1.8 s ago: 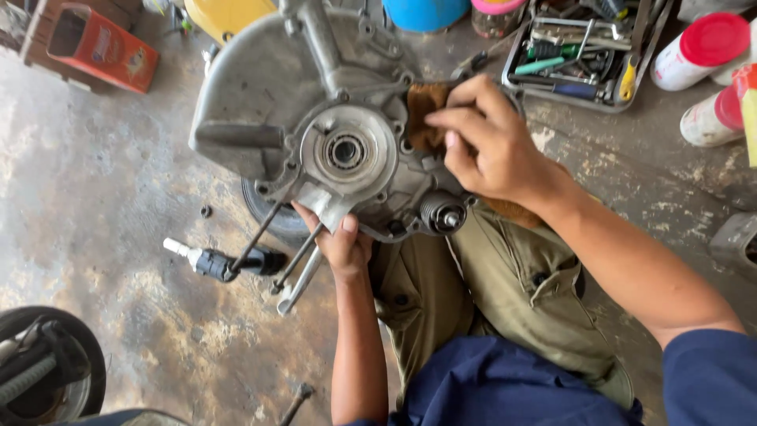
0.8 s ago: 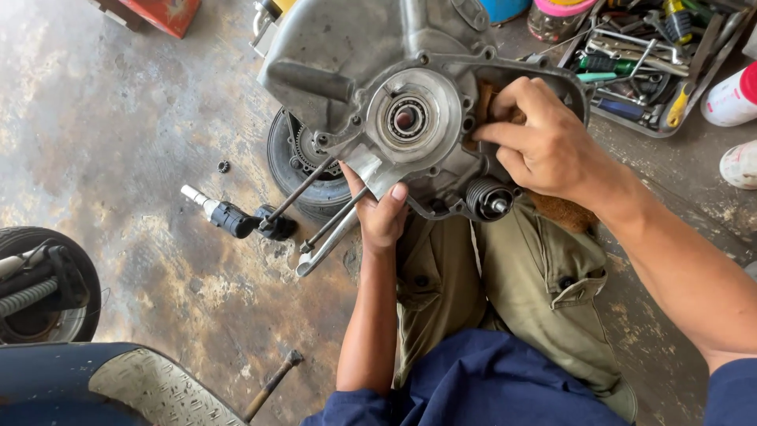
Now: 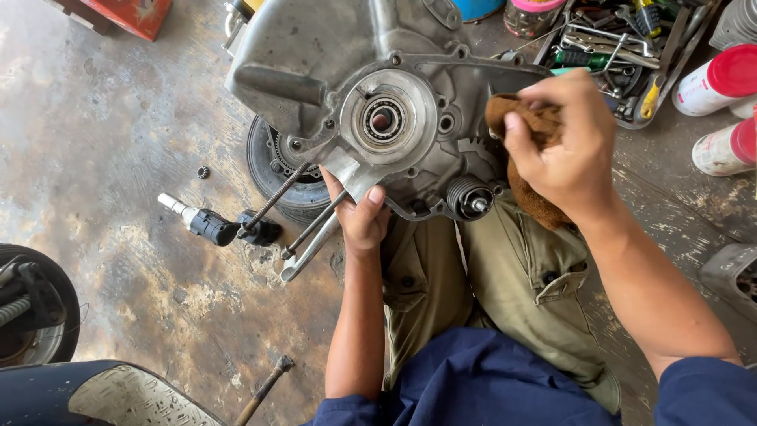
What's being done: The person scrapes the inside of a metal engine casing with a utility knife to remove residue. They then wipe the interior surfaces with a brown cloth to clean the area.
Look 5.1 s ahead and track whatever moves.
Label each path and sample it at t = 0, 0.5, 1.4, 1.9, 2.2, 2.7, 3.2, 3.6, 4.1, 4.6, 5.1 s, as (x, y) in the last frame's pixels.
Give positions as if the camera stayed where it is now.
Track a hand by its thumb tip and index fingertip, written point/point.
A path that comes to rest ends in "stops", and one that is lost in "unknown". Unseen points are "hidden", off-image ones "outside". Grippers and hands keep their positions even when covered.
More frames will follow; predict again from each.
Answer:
grey metal engine casing: (384, 95) (382, 97) (379, 100) (379, 101) (380, 99) (378, 100) (379, 102) (383, 106) stops
brown cloth: (530, 142) (534, 149) (645, 167) (575, 174) (572, 190) (583, 179) (556, 190) (550, 181) (548, 189) hidden hidden
left hand: (379, 196)/(327, 143) (378, 195)/(331, 140) (364, 191)/(329, 138) (351, 192)/(312, 153) (350, 185)/(311, 142) (349, 190)/(306, 148) (358, 192)/(310, 150) (369, 199)/(315, 156) (374, 201)/(319, 159) (385, 202)/(320, 154) (384, 203)/(314, 155)
right hand: (510, 110)/(527, 94) (547, 104)/(554, 108) (727, 133)/(742, 125) (551, 154)/(557, 122) (551, 171)/(538, 152) (581, 183)/(605, 161) (539, 188)/(549, 173) (536, 179)/(556, 171) (541, 183)/(551, 174) (540, 175)/(553, 183) (545, 168)/(549, 176)

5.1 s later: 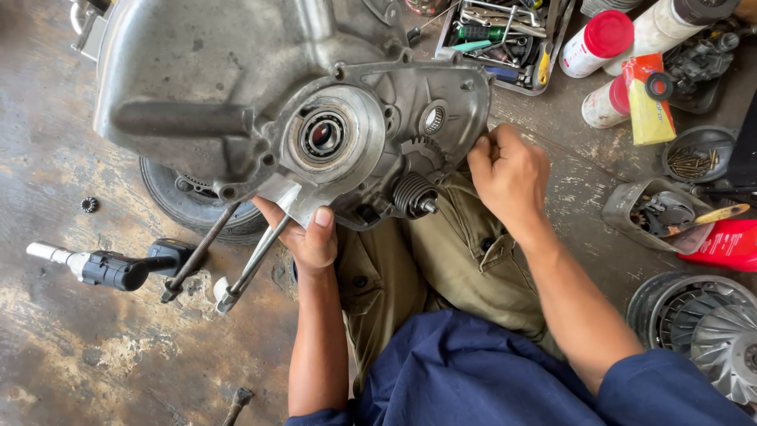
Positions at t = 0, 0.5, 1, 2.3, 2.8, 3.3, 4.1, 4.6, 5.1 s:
grey metal engine casing: (307, 101) (303, 101) (295, 104) (296, 92) (299, 77) (299, 81) (302, 81) (300, 86) (299, 93)
brown cloth: hidden hidden (535, 163) (607, 16) hidden hidden (548, 15) stops
left hand: (329, 208)/(236, 165) (328, 216)/(242, 174) (317, 213)/(249, 171) (311, 202)/(221, 155) (307, 174)/(238, 127) (317, 181)/(238, 131) (307, 176)/(237, 154) (307, 187)/(238, 166) (303, 192)/(235, 169)
right hand: (483, 144)/(487, 151) (484, 139)/(489, 149) (557, 131)/(538, 143) (554, 21)/outside unknown

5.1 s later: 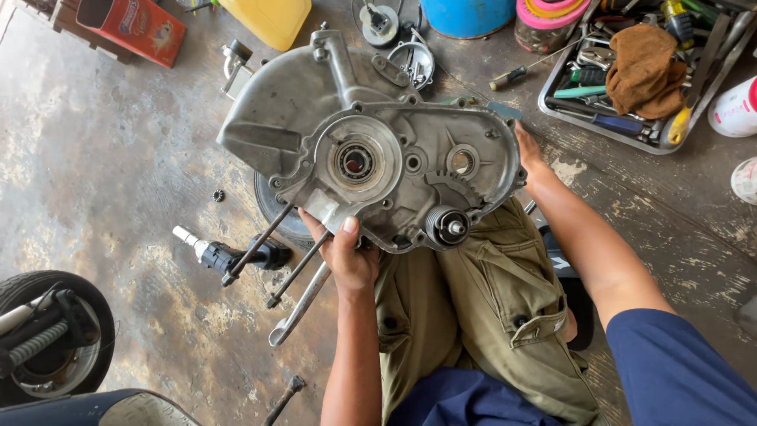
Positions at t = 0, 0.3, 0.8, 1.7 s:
grey metal engine casing: (361, 142) (362, 141) (362, 137) (343, 144)
right hand: (491, 124)/(497, 127) (494, 125)/(496, 128) (493, 119)/(491, 124) (577, 117)/(570, 103)

